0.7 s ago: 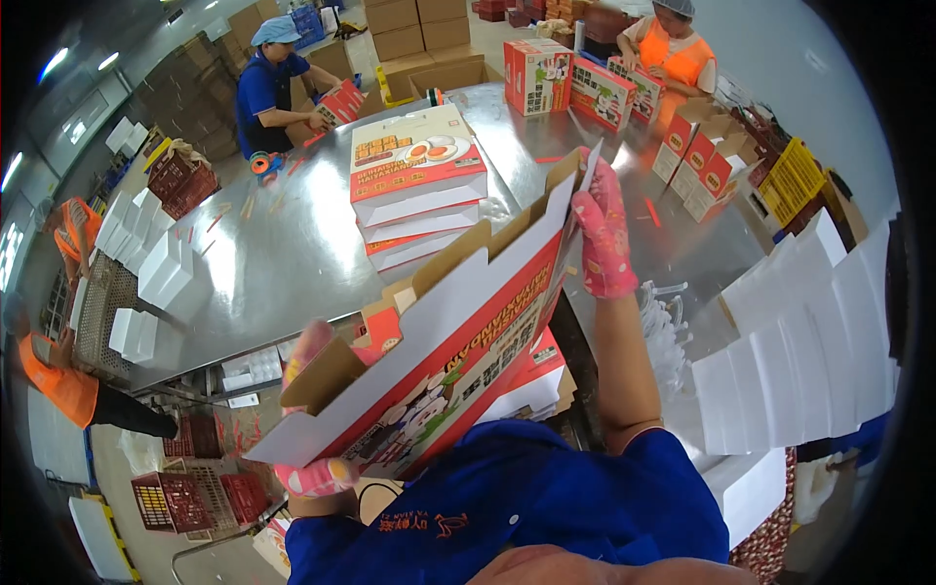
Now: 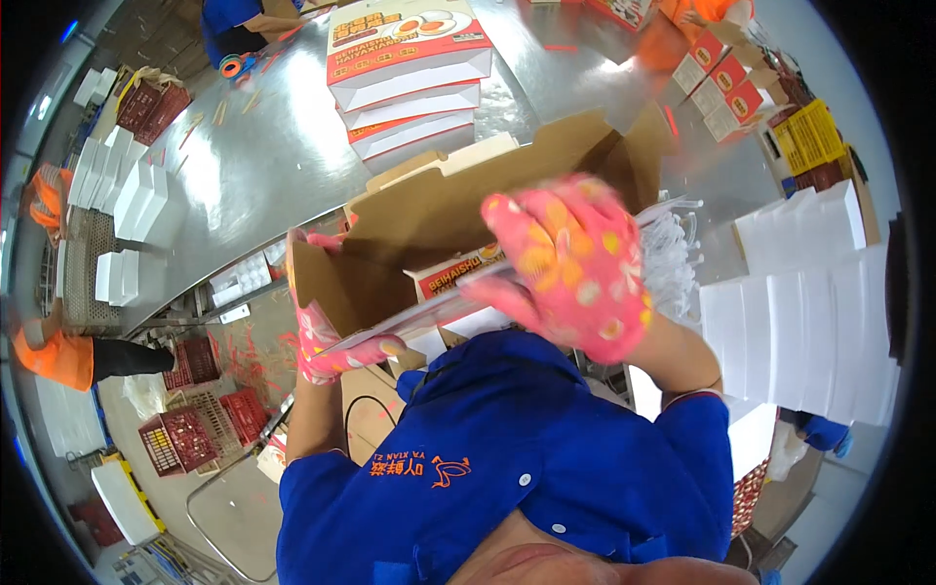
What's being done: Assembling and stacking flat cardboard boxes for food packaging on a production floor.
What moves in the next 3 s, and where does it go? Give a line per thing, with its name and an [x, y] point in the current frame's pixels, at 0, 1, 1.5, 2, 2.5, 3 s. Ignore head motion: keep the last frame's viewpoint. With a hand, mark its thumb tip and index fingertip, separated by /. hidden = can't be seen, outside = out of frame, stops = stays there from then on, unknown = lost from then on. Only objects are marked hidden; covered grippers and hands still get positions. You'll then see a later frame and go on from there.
red and white printed cardboard box: [461, 241] [499, 278] [522, 272] [508, 264] [408, 37] hidden
left hand: [396, 353]/[299, 230] [413, 308]/[390, 238] [411, 296]/[404, 270] [401, 248]/[369, 196] [274, 50]/[262, 31] [343, 246]/[319, 239]
right hand: [480, 280]/[495, 212] [609, 242]/[604, 188] [625, 256]/[601, 208] [609, 222]/[603, 168] outside [574, 198]/[577, 201]

